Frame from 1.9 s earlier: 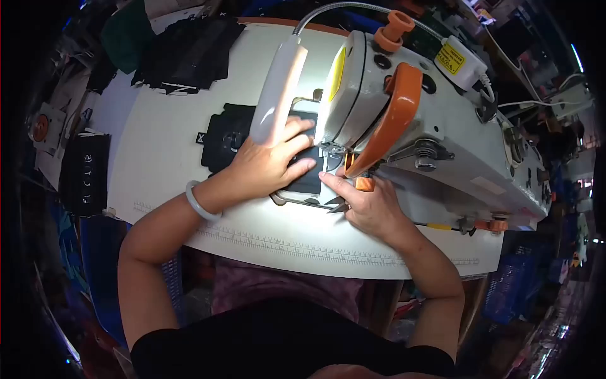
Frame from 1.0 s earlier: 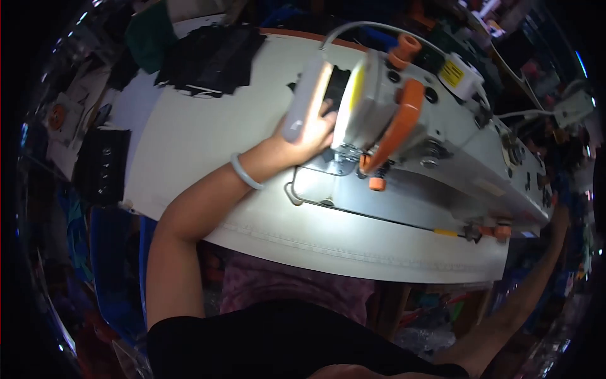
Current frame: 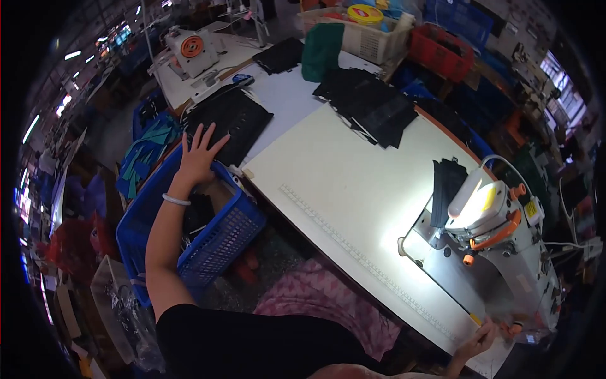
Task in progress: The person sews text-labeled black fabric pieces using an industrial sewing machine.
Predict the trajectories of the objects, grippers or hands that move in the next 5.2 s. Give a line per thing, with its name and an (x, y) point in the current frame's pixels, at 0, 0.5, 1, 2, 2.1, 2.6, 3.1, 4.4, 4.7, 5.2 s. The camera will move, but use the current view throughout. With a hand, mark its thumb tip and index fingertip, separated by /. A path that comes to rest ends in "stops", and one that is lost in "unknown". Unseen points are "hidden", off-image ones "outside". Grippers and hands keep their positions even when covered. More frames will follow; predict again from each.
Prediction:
black fabric piece with anon logo: (237, 125) (234, 114) (283, 156) (403, 280) (395, 279) (394, 280) (386, 286) (345, 319) (348, 319) (352, 323)
bundle of black fabric pieces: (216, 97) (216, 97) (216, 97) (216, 97) (216, 97) (241, 98) (268, 128) stops
left hand: (211, 161)/(225, 134) (208, 142)/(222, 116) (248, 184)/(272, 164) (217, 116)/(214, 93) (205, 117)/(202, 98) (217, 126)/(220, 107) (349, 256)/(361, 214) (343, 323)/(350, 319) (343, 320)/(347, 316) (350, 322)/(356, 322)
right hand: (488, 325)/(486, 319) (468, 307)/(462, 307) (465, 305)/(459, 306) (428, 280)/(429, 275) (423, 278)/(425, 274) (420, 277)/(420, 275) (415, 281)/(410, 284) (364, 340)/(369, 336) (369, 338)/(375, 335) (374, 335)/(377, 331)

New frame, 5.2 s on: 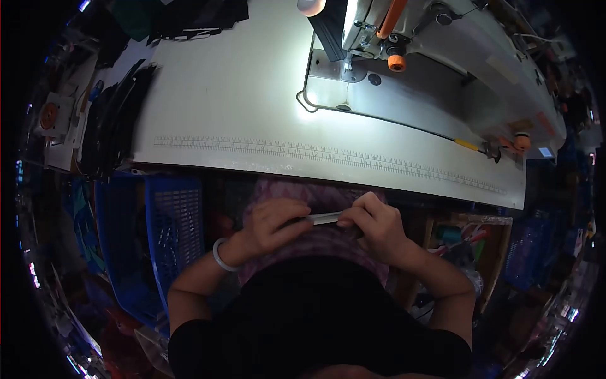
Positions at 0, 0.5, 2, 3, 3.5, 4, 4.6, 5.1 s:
black fabric piece with anon logo: (329, 27) (329, 27) (329, 27) (329, 27) (348, 1) outside (228, 1) (228, 1)
black fabric piece with anon logo: (324, 221) (332, 204) (313, 139) (318, 117) (325, 116) (325, 116) (318, 111) (318, 91)
pink thread snips: hidden hidden (363, 106) hidden hidden hidden (376, 161) (373, 136)
left hand: (308, 225)/(310, 222) (321, 202)/(319, 190) (336, 108)/(345, 77) (337, 90)/(341, 70) (330, 15)/(319, 2) outside (331, 155)/(341, 139) (333, 124)/(345, 110)
right hand: (348, 224)/(346, 218) (347, 196)/(350, 180) (373, 96)/(359, 80) (384, 96)/(376, 75) (406, 86)/(399, 64) (415, 82)/(413, 56) (372, 143)/(358, 132) (371, 123)/(361, 112)

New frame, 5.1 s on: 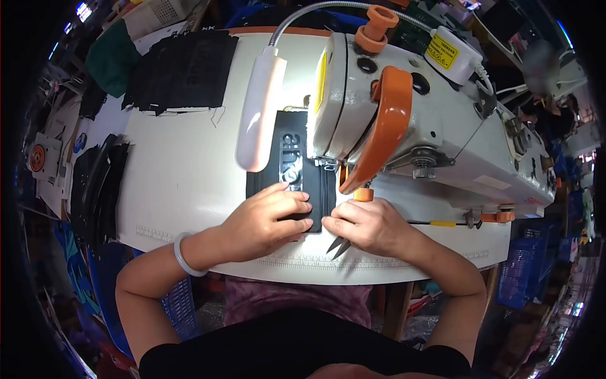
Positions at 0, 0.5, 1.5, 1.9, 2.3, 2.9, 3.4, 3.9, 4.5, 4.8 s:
black fabric piece with anon logo: (292, 171) (291, 126) (267, 134) (253, 184) (256, 180) (254, 178) (253, 156) (255, 143) (253, 157) (265, 196)
pink thread snips: (340, 245) (342, 209) (342, 206) (341, 207) (343, 226) (344, 228) (347, 210) (346, 204) stops
left hand: (300, 236)/(311, 224) (299, 185)/(306, 175) (281, 167)/(290, 153) (297, 198)/(310, 178) (286, 213)/(307, 194) (291, 213)/(307, 198) (291, 178)/(311, 156) (294, 166)/(310, 123) (291, 178)/(304, 158) (289, 178)/(299, 164)
right hand: (339, 230)/(328, 222) (333, 200)/(329, 178) (337, 199)/(327, 176) (350, 196)/(323, 175) (355, 203)/(322, 192) (349, 213)/(321, 202) (346, 200)/(324, 178) (347, 199)/(332, 177) (343, 193)/(332, 176) (343, 191)/(335, 180)

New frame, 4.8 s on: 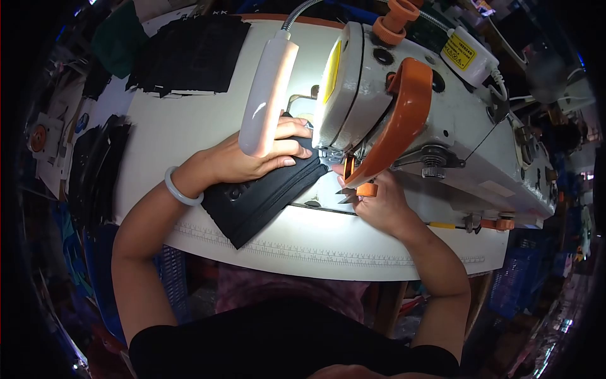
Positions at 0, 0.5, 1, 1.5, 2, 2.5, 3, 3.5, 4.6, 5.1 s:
black fabric piece with anon logo: (265, 185) (283, 209) (288, 204) (297, 171) (299, 120) (276, 115) (252, 160) (254, 159) (235, 178) (235, 178)
pink thread snips: (348, 195) (342, 207) (334, 227) (339, 235) (341, 207) (344, 195) hidden hidden (409, 209) (417, 215)
left hand: (292, 168)/(303, 154) (304, 199)/(314, 166) (301, 222)/(309, 185) (305, 218)/(309, 174) (312, 165)/(319, 113) (298, 150)/(306, 104) (293, 161)/(289, 132) (297, 160)/(292, 139) (287, 260)/(292, 249) unknown
right hand: (345, 185)/(338, 173) (347, 191)/(330, 175) (340, 209)/(325, 199) (340, 216)/(330, 206) (349, 187)/(329, 172) (350, 189)/(335, 165) (441, 225)/(438, 210) (555, 207)/(548, 202) (408, 222)/(412, 206) (379, 257)/(385, 243)

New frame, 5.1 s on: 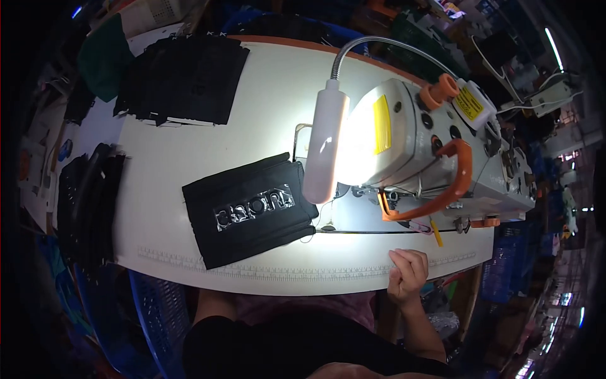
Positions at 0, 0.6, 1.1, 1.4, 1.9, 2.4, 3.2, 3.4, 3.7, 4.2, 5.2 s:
metal bobbin case: hidden hidden hidden (308, 309) (343, 307) (381, 295) (491, 256) (479, 241) hidden hidden (440, 272)
empty silver bobbin: hidden hidden hidden (314, 303) (367, 241) (375, 248) stops
bobbin wound with black thread: hidden hidden hidden hidden (495, 151) (492, 145) (465, 228) (454, 217) hidden hidden (422, 254)
right hand: (390, 267)/(393, 253) (393, 264)/(393, 253) (392, 264)/(394, 255) (329, 322)/(326, 318) (375, 261)/(376, 251) (515, 172)/(518, 163) (499, 268)/(498, 245) (514, 219)/(510, 218) (527, 191)/(527, 192) (515, 224)/(515, 223) (429, 281)/(437, 249)

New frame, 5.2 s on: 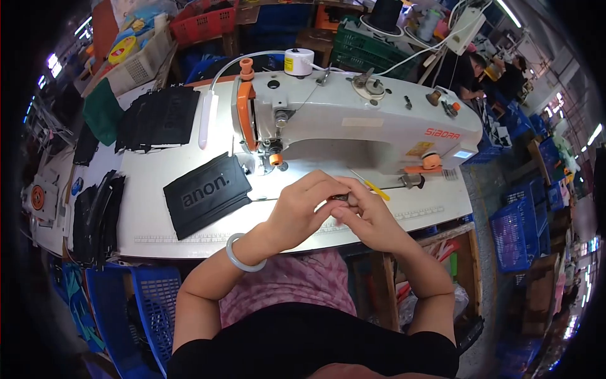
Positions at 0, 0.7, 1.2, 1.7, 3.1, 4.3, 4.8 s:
metal bobbin case: (339, 198) (300, 201) (281, 230) (241, 269) hidden hidden hidden
bobbin wound with black thread: (339, 198) (303, 202) (285, 231) hidden hidden hidden hidden
left hand: (341, 203)/(343, 189) (297, 206)/(301, 192) (278, 235)/(283, 224) (241, 270)/(243, 266) (230, 219)/(227, 213) (237, 219)/(231, 210) (249, 263)/(257, 247)
right hand: (337, 212)/(334, 181) (319, 215)/(320, 217) (295, 258)/(289, 253) (275, 257)/(273, 247) (283, 275)/(280, 263) (313, 217)/(311, 210) (305, 215)/(301, 201)

